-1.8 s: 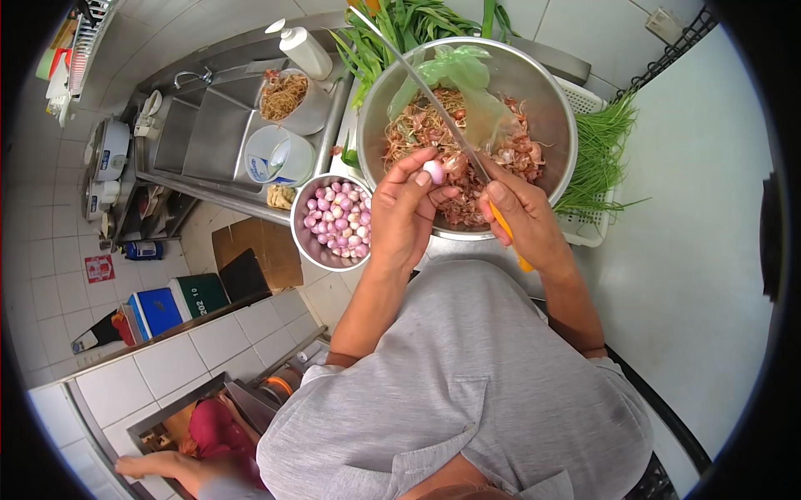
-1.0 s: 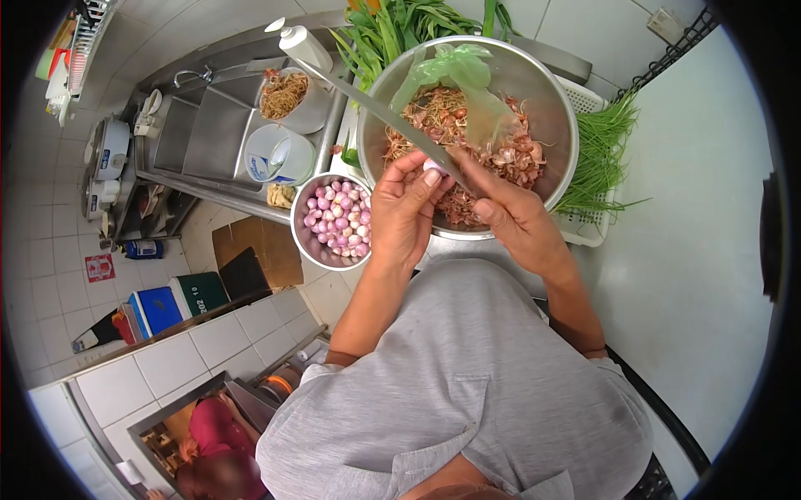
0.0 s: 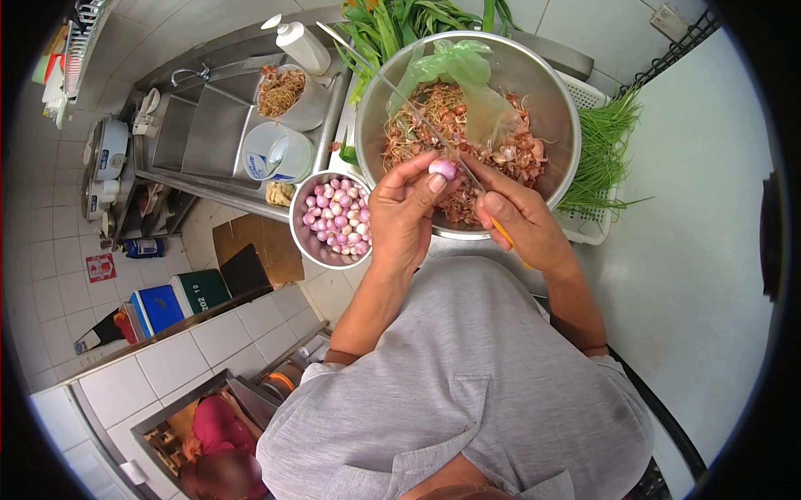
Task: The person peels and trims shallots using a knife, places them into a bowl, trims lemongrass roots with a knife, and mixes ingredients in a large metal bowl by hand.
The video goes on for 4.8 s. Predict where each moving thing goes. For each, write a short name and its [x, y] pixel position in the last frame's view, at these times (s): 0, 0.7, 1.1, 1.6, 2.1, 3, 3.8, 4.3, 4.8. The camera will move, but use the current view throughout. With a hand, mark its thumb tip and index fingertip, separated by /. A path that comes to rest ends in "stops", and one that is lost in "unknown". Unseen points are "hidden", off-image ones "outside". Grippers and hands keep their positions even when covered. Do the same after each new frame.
long knife with orange handle: [432, 130] [413, 155] [402, 174] [396, 180] [493, 133] hidden [436, 124] [430, 118] [440, 128]
small purple shallot: [442, 170] [442, 170] [439, 171] [431, 171] [423, 169] hidden hidden hidden hidden
left hand: [439, 179]/[433, 155] [436, 182]/[427, 151] [438, 191]/[424, 159] [435, 191]/[413, 163] [415, 180]/[408, 152] [325, 227]/[314, 222] [406, 205]/[386, 187] [444, 163]/[453, 176] [447, 173]/[441, 182]
right hand: [483, 201]/[466, 171] [479, 211]/[468, 162] [470, 224]/[461, 164] [459, 228]/[456, 171] [516, 169]/[497, 192] [395, 168]/[397, 159] [390, 177]/[395, 163] stops

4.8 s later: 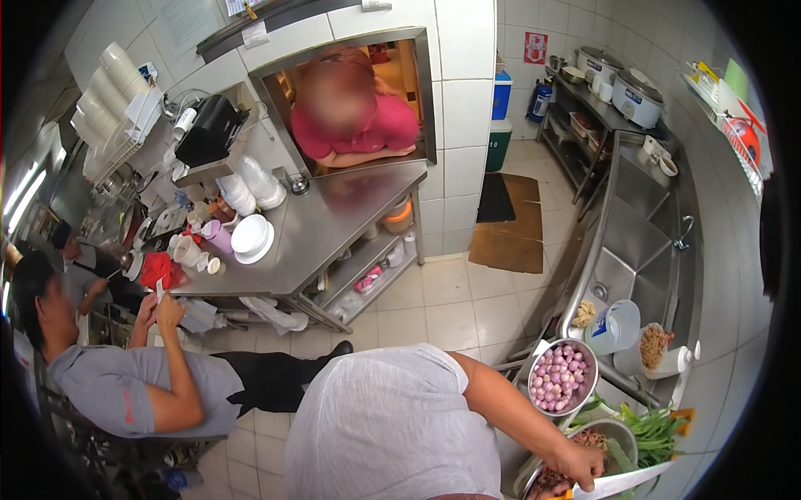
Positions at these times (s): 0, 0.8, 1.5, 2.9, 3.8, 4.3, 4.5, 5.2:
long knife with orange handle: [601, 487] outside outside outside stops
left hand: [582, 490]/[578, 486] [562, 479]/[570, 471] [550, 477]/[554, 468] [542, 484]/[553, 479] stops
right hand: [591, 458]/[591, 456] [589, 464]/[591, 462] [588, 470]/[590, 470] [578, 491]/[576, 494] [576, 485]/[574, 489] [575, 494]/[584, 497] stops

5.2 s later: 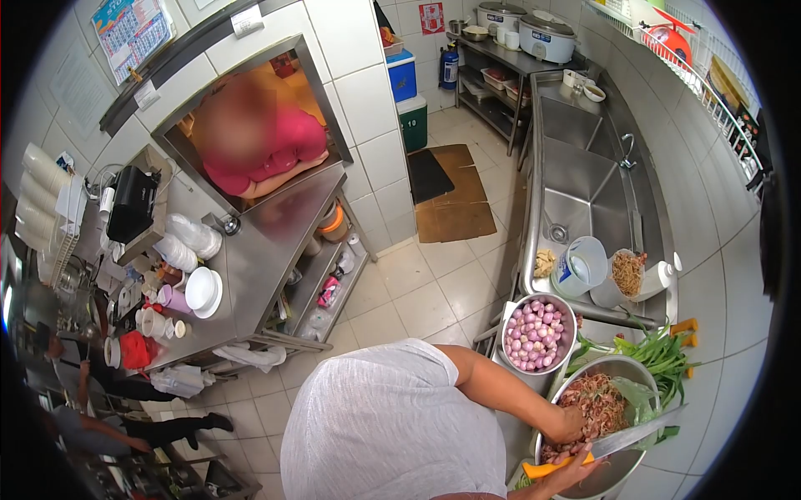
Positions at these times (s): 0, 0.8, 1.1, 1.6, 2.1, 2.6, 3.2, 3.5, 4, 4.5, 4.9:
long knife with orange handle: [611, 445] [610, 445] [611, 443] [615, 460] [606, 494] [607, 486] [601, 488] [603, 481] [571, 463] [570, 459] [584, 444]
left hand: [559, 439]/[566, 432] [560, 439]/[566, 432] [562, 437]/[575, 429] [581, 404]/[587, 404] [579, 443]/[603, 444] [609, 427]/[614, 422] [603, 416]/[608, 421] [605, 416]/[611, 418] [578, 417]/[584, 412] [570, 420]/[579, 416] [585, 420]/[584, 417]
right hand: [592, 444]/[603, 441] [592, 443]/[605, 444] [591, 444]/[607, 442] [601, 468]/[607, 458] outside/[597, 493] [588, 492]/[596, 483] [577, 493]/[587, 487] [573, 492]/[585, 483] [542, 485]/[554, 479] [550, 477]/[546, 482] [562, 466]/[562, 471]

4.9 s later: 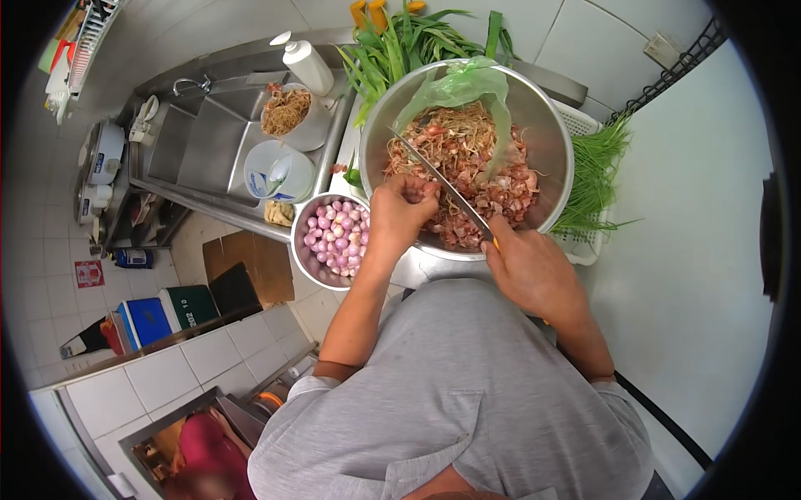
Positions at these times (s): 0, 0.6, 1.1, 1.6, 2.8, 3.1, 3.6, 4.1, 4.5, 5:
long knife with orange handle: [466, 207] [454, 188] [444, 183] [483, 123] [435, 163] [435, 153] [486, 195] [486, 183] [472, 142] [489, 140]
small purple shallot: [423, 191] [434, 197] [400, 168] [427, 149] [438, 175] [443, 170] [450, 164] [458, 158] [452, 171] [439, 166]
left hand: [436, 194]/[432, 193] [445, 196]/[439, 193] [405, 173]/[399, 153] [421, 157]/[419, 137] [447, 179]/[432, 155] [447, 181]/[436, 158] [468, 188]/[459, 173] [464, 171]/[449, 141] [440, 181]/[437, 150] [422, 170]/[439, 145]
right hand: [492, 246]/[504, 239] [476, 220]/[487, 215] [469, 221]/[477, 213] [512, 194]/[486, 170] [502, 230]/[493, 169] [501, 224]/[483, 168] [498, 208]/[474, 158] [505, 200]/[482, 157] [512, 198]/[476, 172] [519, 188]/[495, 167]

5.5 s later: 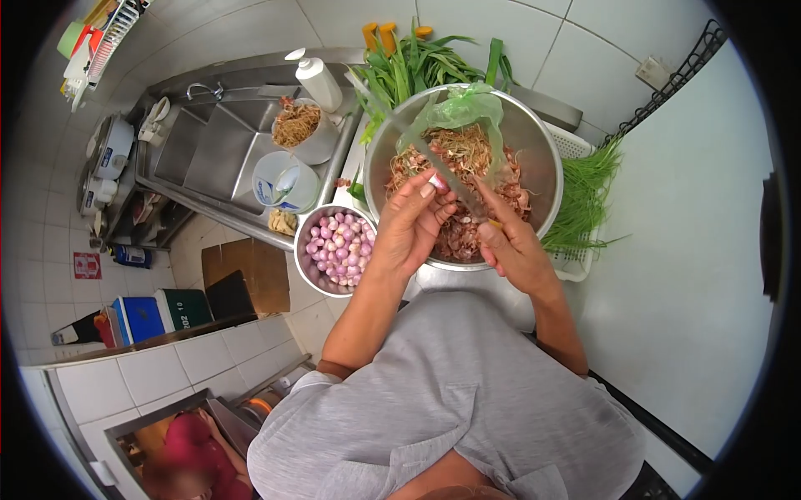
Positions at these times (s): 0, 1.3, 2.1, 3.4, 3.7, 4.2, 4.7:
long knife with orange handle: [448, 175] [431, 185] [456, 158] [417, 198] [417, 192] [419, 195] [435, 181]
small purple shallot: [438, 182] [444, 193] [438, 197] [441, 194] [440, 194] [445, 194] [446, 207]
left hand: [430, 189]/[439, 170] [435, 200]/[441, 180] [431, 201]/[441, 180] [429, 197]/[434, 196] [432, 200]/[436, 198] [432, 199]/[435, 194] [435, 204]/[438, 203]
right hand: [481, 226]/[478, 185] [476, 231]/[463, 189] [489, 218]/[472, 186] [463, 249]/[462, 188] [465, 245]/[465, 188] stops

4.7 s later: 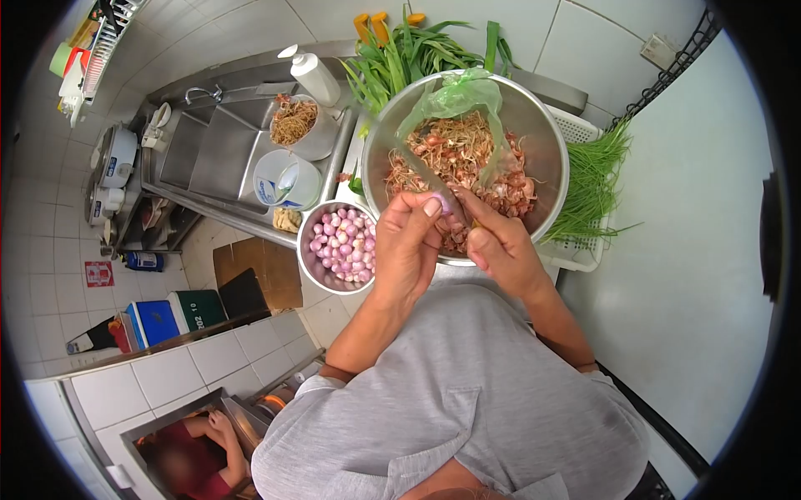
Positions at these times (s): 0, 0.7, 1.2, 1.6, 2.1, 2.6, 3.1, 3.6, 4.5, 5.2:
long knife with orange handle: [428, 175] [407, 183] [440, 172] [444, 165] [425, 165] [422, 177] [435, 168] [439, 167] [394, 195] [486, 162]
small purple shallot: [441, 203] [433, 213] [430, 207] [431, 211] [430, 204] [429, 200] [425, 205] [427, 197] [432, 207] [377, 204]
left hand: [429, 200]/[432, 199] [431, 214]/[423, 204] [425, 213]/[423, 191] [423, 218]/[425, 189] [430, 216]/[425, 188] [428, 215]/[423, 184] [424, 212]/[424, 185] [424, 207]/[419, 182] [430, 226]/[423, 197] [368, 211]/[371, 187]
right hand: [467, 239]/[464, 186] [464, 245]/[457, 190] [487, 228]/[449, 205] [485, 226]/[454, 196] [481, 232]/[450, 199] [479, 237]/[450, 198] [480, 225]/[451, 196] [475, 222]/[470, 186] [458, 252]/[450, 198] [511, 195]/[489, 219]

